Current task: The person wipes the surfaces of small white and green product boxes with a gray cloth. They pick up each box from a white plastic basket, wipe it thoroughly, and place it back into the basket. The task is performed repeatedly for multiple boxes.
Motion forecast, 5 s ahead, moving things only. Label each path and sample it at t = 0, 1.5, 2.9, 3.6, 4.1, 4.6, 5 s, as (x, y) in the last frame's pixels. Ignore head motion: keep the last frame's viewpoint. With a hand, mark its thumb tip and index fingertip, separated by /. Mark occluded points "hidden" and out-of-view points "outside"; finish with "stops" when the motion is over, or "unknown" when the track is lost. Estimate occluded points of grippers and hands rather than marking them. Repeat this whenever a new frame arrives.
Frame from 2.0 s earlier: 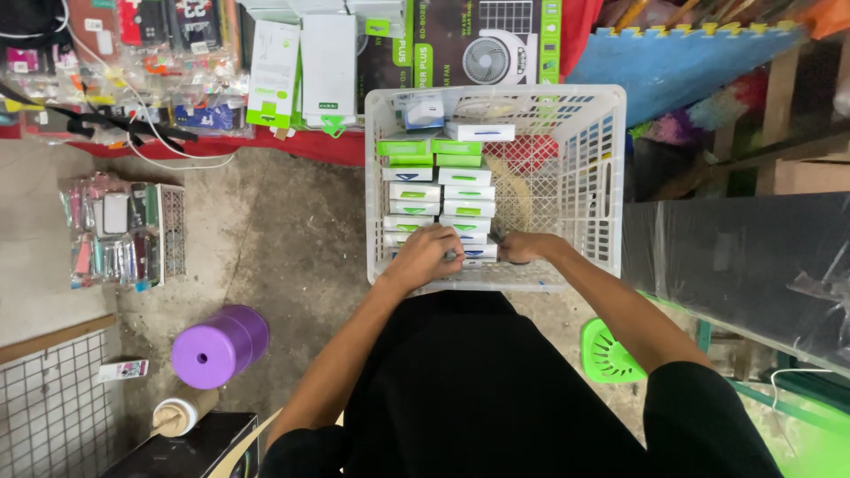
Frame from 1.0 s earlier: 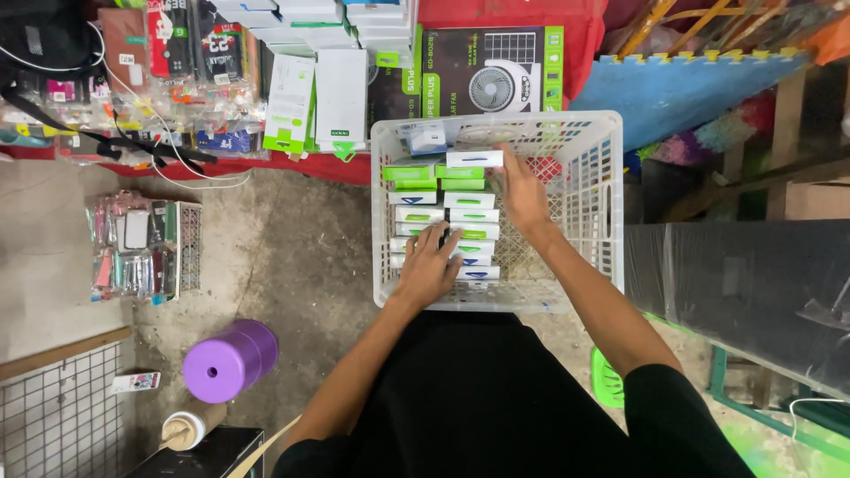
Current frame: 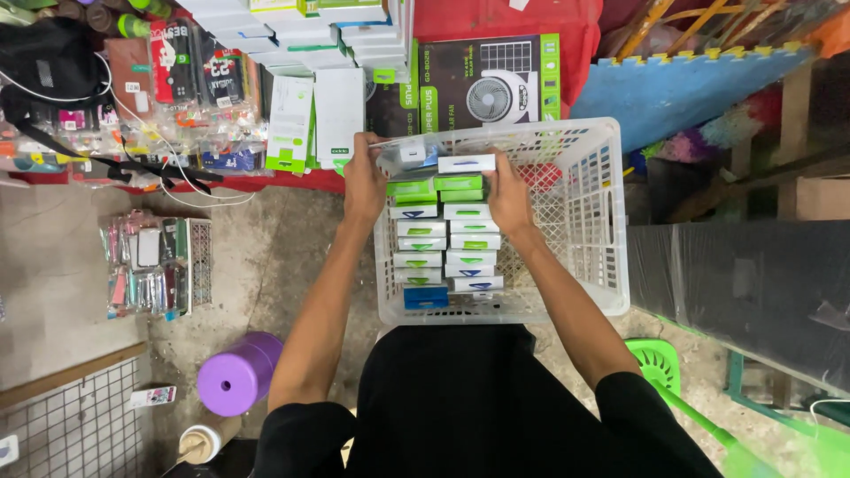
white and green earphone box: (290, 122) (290, 122) (214, 131) (348, 243) (311, 235) (375, 212) (410, 308)
gray cloth: hidden (506, 204) (411, 250) (474, 250) (492, 256) (398, 294) (413, 235)
left hand: (371, 167)/(376, 141) (411, 187)/(374, 145) (219, 187)/(209, 179) (249, 272)/(300, 203) (249, 211)/(348, 171) (334, 213)/(396, 192) (391, 242)/(436, 221)
right hand: (489, 167)/(490, 149) (510, 168)/(510, 162) (442, 241)/(431, 211) (448, 251)/(445, 230) (528, 264)/(518, 235) (386, 373)/(381, 317) (392, 303)/(381, 248)

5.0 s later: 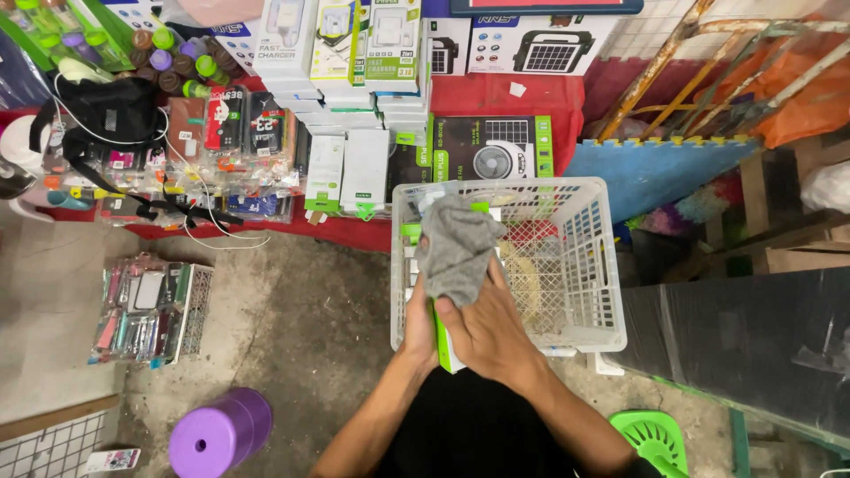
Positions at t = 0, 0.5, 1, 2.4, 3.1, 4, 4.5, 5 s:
white and green earphone box: (446, 319) (422, 281) (397, 244) (398, 240) (426, 306) (406, 277) (422, 308) (424, 319)
gray cloth: (458, 248) (446, 245) (426, 315) (418, 296) (441, 253) (473, 307) (459, 289) (468, 268)
left hand: (426, 266)/(463, 252) (394, 256)/(431, 246) (356, 246)/(407, 227) (365, 265)/(404, 251) (392, 269)/(431, 255) (398, 265)/(367, 229) (410, 278)/(433, 255) (384, 272)/(434, 266)
right hand: (441, 302)/(428, 261) (434, 295)/(426, 265) (428, 373)/(411, 345) (407, 348)/(400, 331) (429, 294)/(422, 267) (484, 320)/(468, 327) (459, 320)/(438, 293) (461, 294)/(455, 297)

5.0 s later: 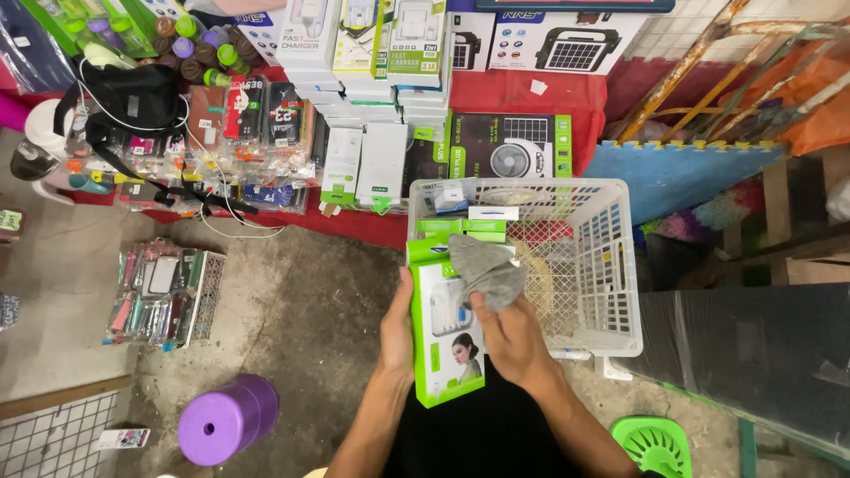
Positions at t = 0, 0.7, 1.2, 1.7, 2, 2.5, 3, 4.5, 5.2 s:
white and green earphone box: (445, 323) (399, 269) (433, 277) (432, 261) (412, 254) (492, 293) (630, 286) (533, 337) (529, 339)
gray cloth: (487, 271) (435, 318) (482, 300) (490, 294) (462, 338) (540, 302) (710, 294) (632, 295) (638, 295)
white plastic basket: (525, 267) (525, 267) (525, 267) (525, 267) (525, 267) (525, 267) (525, 267) (487, 260) (490, 261)
left hand: (403, 273)/(452, 268) (352, 247)/(409, 241) (417, 259)/(397, 231) (432, 260)/(399, 223) (412, 258)/(361, 240) (487, 285)/(446, 247) (590, 296)/(583, 246) (561, 335)/(543, 337) (569, 326)/(542, 325)
right hand: (479, 298)/(473, 300) (425, 369)/(417, 323) (443, 323)/(450, 276) (483, 307)/(479, 332) (468, 328)/(469, 361) (558, 300)/(549, 315) (664, 284)/(685, 267) (612, 295)/(618, 312) (614, 296)/(621, 313)

